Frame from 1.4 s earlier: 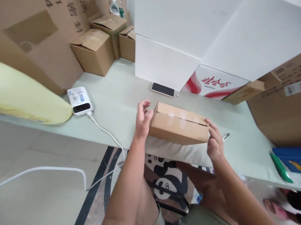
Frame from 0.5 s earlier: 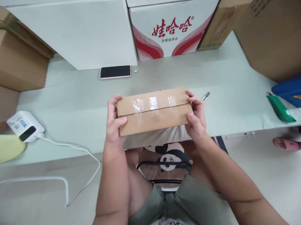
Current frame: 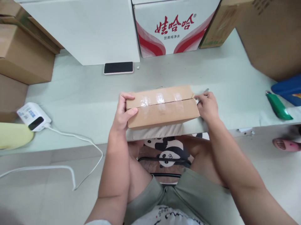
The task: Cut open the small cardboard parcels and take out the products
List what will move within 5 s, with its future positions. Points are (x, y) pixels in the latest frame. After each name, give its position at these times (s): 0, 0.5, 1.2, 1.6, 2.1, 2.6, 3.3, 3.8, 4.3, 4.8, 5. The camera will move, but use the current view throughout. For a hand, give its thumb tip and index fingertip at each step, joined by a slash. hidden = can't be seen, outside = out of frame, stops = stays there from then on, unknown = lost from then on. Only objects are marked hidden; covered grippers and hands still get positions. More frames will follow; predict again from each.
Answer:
small brown cardboard parcel: (162, 107) (169, 112) (178, 116) (177, 116) (179, 115) (180, 114) (179, 115) stops
white utility knife: (204, 94) (240, 81) (216, 130) (211, 130) (213, 129) (218, 132) (225, 123) (232, 119) (237, 120) (246, 123) (281, 100)
left hand: (137, 111)/(131, 100) (146, 118)/(137, 100) (159, 126)/(152, 108) (160, 124)/(151, 107) (158, 124)/(149, 107) (160, 127)/(150, 106) (160, 126)/(150, 107) (159, 125)/(151, 107) (156, 124)/(148, 107) (152, 123)/(148, 108) (147, 125)/(147, 110)
right hand: (198, 102)/(193, 98) (225, 94)/(228, 91) (190, 134)/(196, 123) (185, 133)/(192, 126) (188, 128)/(195, 122) (186, 129)/(193, 126) (205, 123)/(213, 120) (212, 119)/(218, 116) (219, 119)/(223, 116) (254, 129)/(240, 120) (273, 103)/(268, 101)

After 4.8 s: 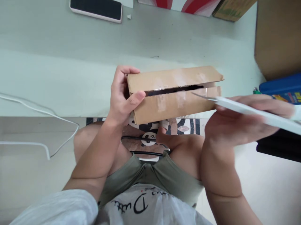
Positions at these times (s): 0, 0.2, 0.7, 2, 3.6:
small brown cardboard parcel: (174, 94) (174, 94) (165, 82) hidden (177, 98)
white utility knife: (252, 111) (285, 92) hidden (207, 85) (207, 85)
teal and white product box: hidden (167, 91) (158, 84) hidden (153, 88)
left hand: (138, 98)/(135, 77) (130, 97)/(133, 79) (122, 72)/(110, 87) (48, 69)/(71, 72) (163, 101)/(137, 73)
right hand: (266, 118)/(244, 107) (279, 94)/(270, 93) (206, 86)/(206, 82) unknown

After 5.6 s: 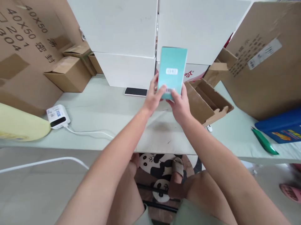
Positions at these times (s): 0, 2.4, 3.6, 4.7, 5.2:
small brown cardboard parcel: (207, 102) (204, 107) (216, 85) (209, 84) (209, 84)
teal and white product box: (172, 72) (198, 74) (198, 74) hidden hidden
left hand: (167, 84)/(161, 74) (170, 118)/(161, 122) (164, 117)/(156, 121) (146, 117)/(136, 123) (124, 117)/(114, 124)
right hand: (171, 90)/(175, 79) (222, 96)/(226, 96) (209, 90)/(227, 83) (167, 92)/(167, 80) (91, 84)/(86, 74)

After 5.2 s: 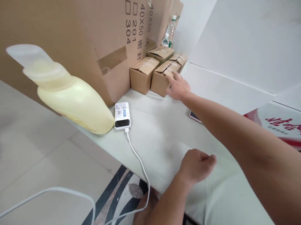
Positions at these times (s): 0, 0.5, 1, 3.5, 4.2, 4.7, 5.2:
small brown cardboard parcel: (165, 77) (166, 84) (230, 161) outside outside outside outside
left hand: (213, 160)/(199, 165) (203, 150)/(191, 161) (200, 145)/(190, 131) outside outside outside/(266, 212) outside
right hand: (168, 90)/(166, 77) (168, 97)/(168, 83) (290, 199)/(283, 175) unknown

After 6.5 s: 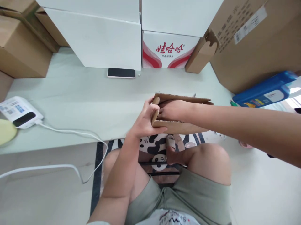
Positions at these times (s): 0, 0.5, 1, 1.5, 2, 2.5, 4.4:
small brown cardboard parcel: (181, 114) (183, 115) (184, 117) (185, 116) (185, 115) (182, 113) (171, 91)
yellow product box: hidden (179, 116) (179, 117) (176, 118) (174, 118) (172, 109) hidden
left hand: (167, 133)/(159, 113) (167, 134)/(160, 117) (167, 134)/(161, 118) (169, 134)/(162, 117) (169, 134)/(160, 116) (168, 132)/(160, 114) (158, 106)/(142, 87)

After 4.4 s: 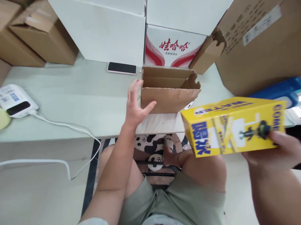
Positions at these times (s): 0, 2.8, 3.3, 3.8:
small brown cardboard parcel: (169, 91) (169, 91) (190, 81) (214, 69)
yellow product box: hidden (194, 54) (187, 47) (187, 47)

